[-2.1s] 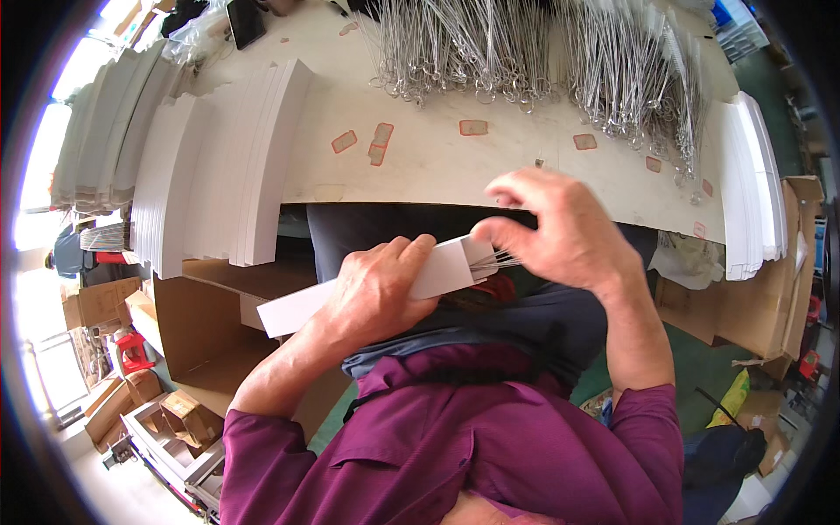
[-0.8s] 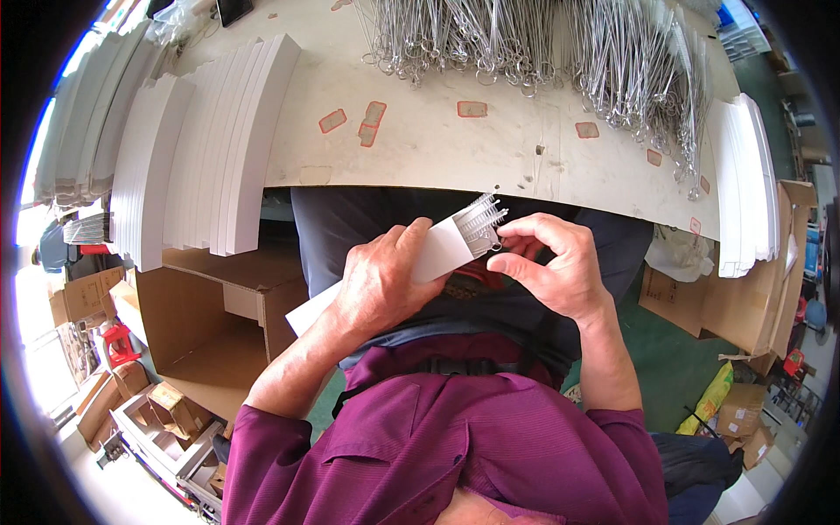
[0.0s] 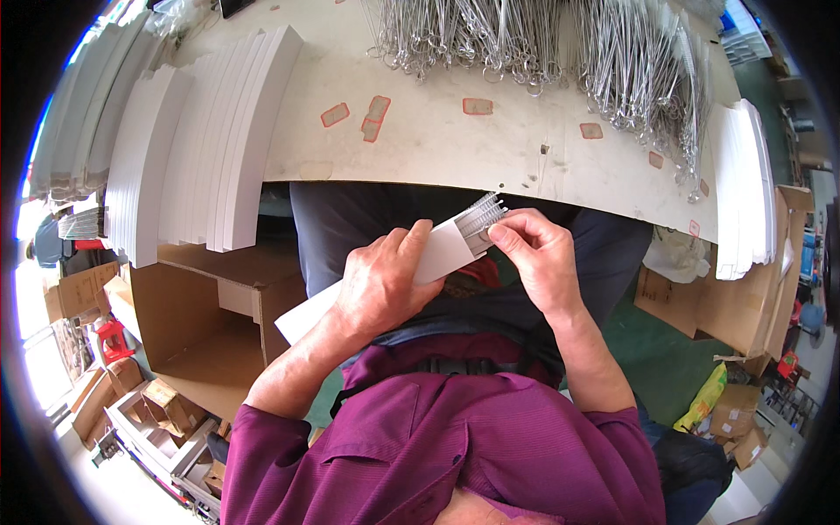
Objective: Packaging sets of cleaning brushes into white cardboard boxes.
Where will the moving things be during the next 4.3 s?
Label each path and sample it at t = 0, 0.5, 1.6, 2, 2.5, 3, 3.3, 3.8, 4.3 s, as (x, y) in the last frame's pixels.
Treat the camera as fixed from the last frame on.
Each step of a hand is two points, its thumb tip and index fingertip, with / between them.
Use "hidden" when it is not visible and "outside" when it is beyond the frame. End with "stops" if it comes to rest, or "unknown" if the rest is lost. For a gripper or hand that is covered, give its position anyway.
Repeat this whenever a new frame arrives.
long white cardboard box: (378, 277) (394, 268) (441, 262) (443, 263) (441, 264) (447, 266) (444, 264) stops
bundle of wire cleaning brushes: (480, 219) (467, 215) (464, 246) hidden hidden hidden hidden hidden hidden
left hand: (432, 272)/(426, 222) (433, 270)/(425, 223) (458, 277)/(451, 216) (457, 275)/(452, 232) (455, 274)/(442, 224) (455, 276)/(444, 229) (454, 275)/(445, 229) (449, 274)/(434, 227) (455, 271)/(435, 226)
right hand: (492, 229)/(492, 231) (474, 229)/(486, 187) (479, 261)/(465, 241) (471, 253)/(469, 233) (461, 255)/(464, 239) (467, 251)/(460, 245) (463, 258)/(462, 235) (448, 263)/(452, 237) (456, 247)/(454, 244)

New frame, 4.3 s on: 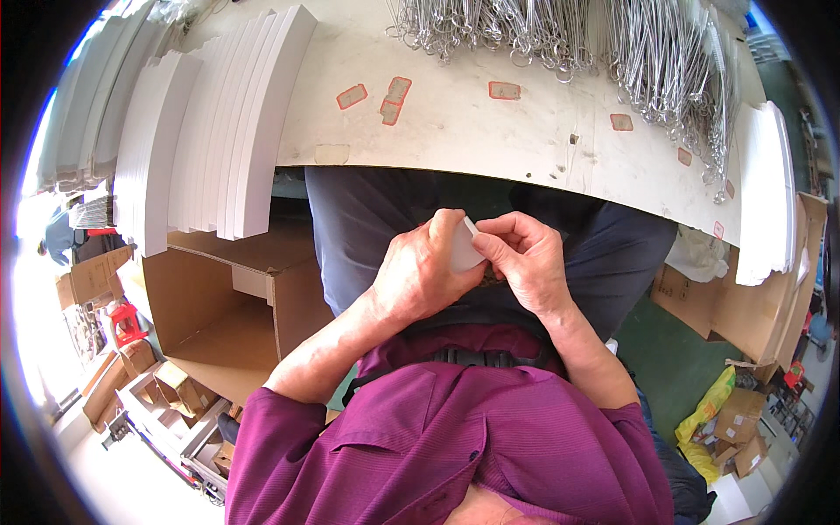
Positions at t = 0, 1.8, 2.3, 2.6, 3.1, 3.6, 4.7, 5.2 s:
long white cardboard box: (463, 249) (473, 245) (216, 145) (179, 133) hidden hidden hidden hidden
left hand: (477, 262)/(457, 215) (474, 266)/(454, 216) (222, 182)/(204, 161) (188, 116)/(174, 98) (217, 149)/(203, 123) (424, 175)/(431, 141) (487, 150)/(483, 140) (511, 183)/(519, 163)
right hand: (479, 238)/(477, 234) (481, 250)/(475, 218) (521, 161)/(511, 153) (525, 167)/(519, 166) (688, 201)/(688, 197) (731, 247)/(749, 239) (746, 241)/(757, 237) (727, 241)/(750, 214)

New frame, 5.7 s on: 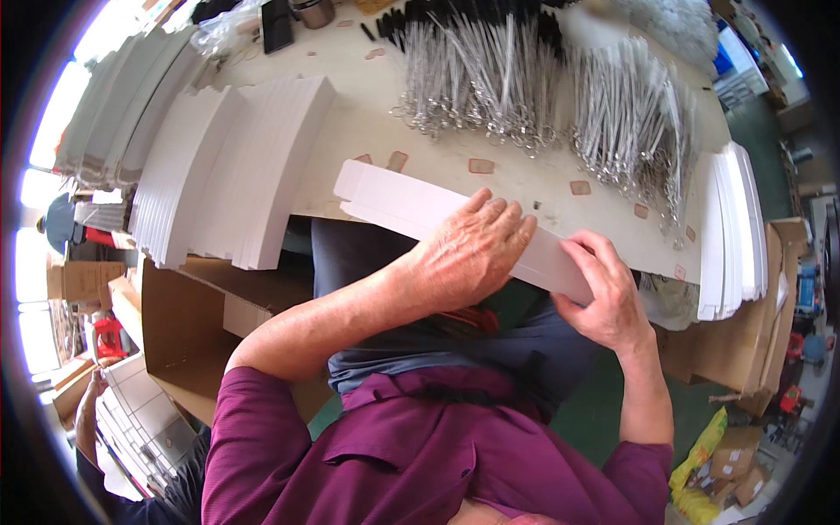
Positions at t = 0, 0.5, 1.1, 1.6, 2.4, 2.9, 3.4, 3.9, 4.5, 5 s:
long white cardboard box: (459, 226) (456, 217) (437, 214) (430, 215) (458, 222) (480, 220) (484, 199) (488, 223) (498, 231) (443, 281)
left hand: (503, 272)/(529, 215) (493, 239)/(511, 195) (489, 237)/(510, 192) (484, 242)/(508, 195) (506, 252)/(523, 209) (474, 249)/(486, 194) (462, 222)/(464, 177) (477, 273)/(477, 199) (426, 245)/(425, 191) (474, 303)/(481, 251)
right hand: (564, 288)/(569, 240) (562, 256)/(581, 221) (557, 243)/(559, 230) (559, 234)/(546, 237) (534, 261)/(544, 210) (532, 251)/(544, 202) (546, 233)/(551, 191) (506, 260)/(521, 207) (563, 265)/(584, 221) (512, 281)/(515, 251)

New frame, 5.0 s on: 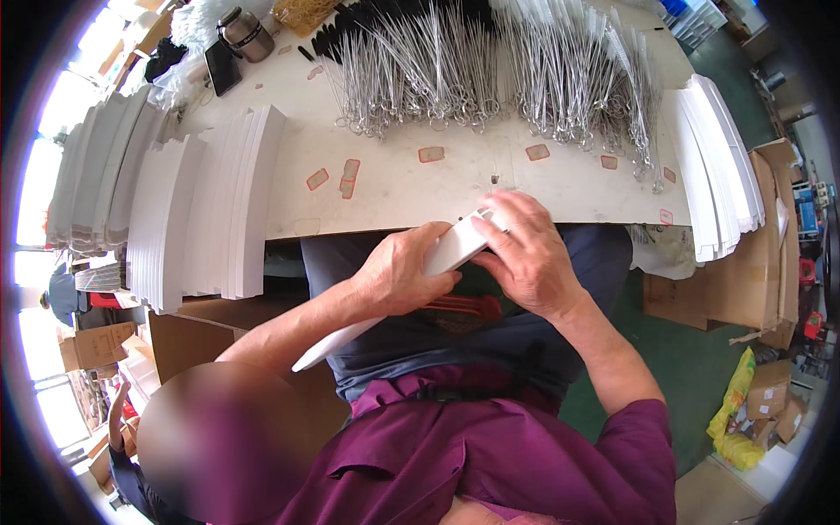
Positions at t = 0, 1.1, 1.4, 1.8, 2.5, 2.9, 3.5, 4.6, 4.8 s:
long white cardboard box: (417, 270) (443, 272) (459, 277) (454, 277) (400, 342) (401, 344) (454, 278) stops
left hand: (453, 287)/(450, 234) (453, 292)/(453, 232) (467, 302)/(469, 242) (473, 297)/(465, 250) (468, 301)/(455, 259) (470, 294)/(449, 249) (464, 293)/(445, 254) (452, 294)/(444, 250) (454, 294)/(446, 250)
right hand: (485, 257)/(479, 227) (470, 268)/(468, 277) (478, 273)/(479, 285) (471, 271)/(473, 276) (472, 268)/(474, 256) (468, 267)/(464, 251) (463, 263)/(466, 263) (450, 281)/(457, 248) (450, 283)/(456, 250)

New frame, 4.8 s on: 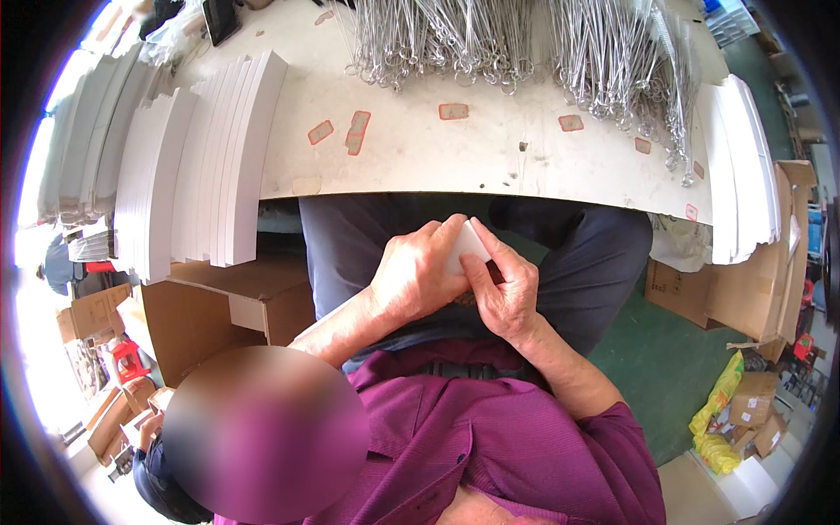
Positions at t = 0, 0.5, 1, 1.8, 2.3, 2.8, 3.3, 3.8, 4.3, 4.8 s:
long white cardboard box: (465, 249) (432, 210) (399, 143) (401, 143) (400, 142) (400, 142) (397, 145) (388, 145) stops
bunch of white-bristled wire brushes: hidden hidden hidden hidden (681, 127) (732, 108) (723, 142) (576, 179) (558, 177) (572, 190)
left hand: (468, 267)/(462, 218) (436, 237)/(436, 179) (385, 167)/(384, 117) (390, 166)/(388, 121) (394, 168)/(391, 121) (396, 168)/(395, 121) (399, 169)/(395, 120) (492, 230)/(500, 238) (471, 214)/(480, 222) (471, 240)/(480, 253)
right hand: (466, 256)/(475, 220) (538, 201)/(539, 176) (691, 219)/(710, 213) (689, 194)/(705, 185) (679, 185)/(684, 182) (772, 176)/(766, 173) (755, 191)/(755, 185) (492, 244)/(507, 243) (513, 233)/(510, 233) (578, 181)/(544, 171)

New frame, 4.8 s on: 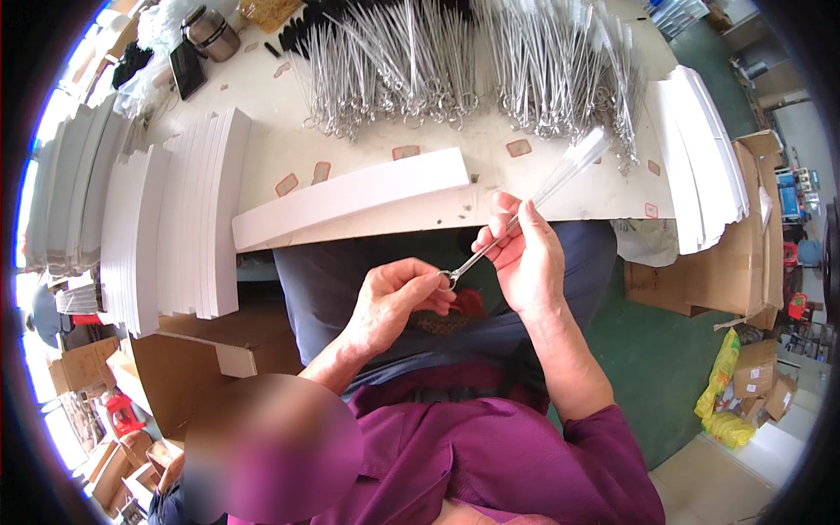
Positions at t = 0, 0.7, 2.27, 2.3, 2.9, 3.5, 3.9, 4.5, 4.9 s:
bunch of white-bristled wire brushes: (525, 213) (500, 235) (530, 202) (529, 203) (498, 152) (481, 78) (490, 182) (477, 221) (490, 207)
bunch of black-bristled wire brushes: hidden hidden (376, 65) (376, 66) (405, 16) (301, 26) (310, 22) (469, 204) (491, 193)
left hand: (434, 274)/(445, 285) (380, 270)/(389, 280) (409, 117)/(402, 117) (409, 118)/(402, 118) (390, 68)/(385, 74) (154, 65)/(169, 86) (170, 142)/(198, 167) (452, 336)/(444, 336) (452, 327)/(451, 320)
right hand: (530, 203)/(497, 199) (516, 220)/(484, 225) (536, 191)/(512, 207) (534, 192)/(511, 208) (492, 116)/(481, 132) (479, 51)/(464, 66) (497, 134)/(479, 153) (487, 161)/(453, 158) (505, 153)/(476, 148)

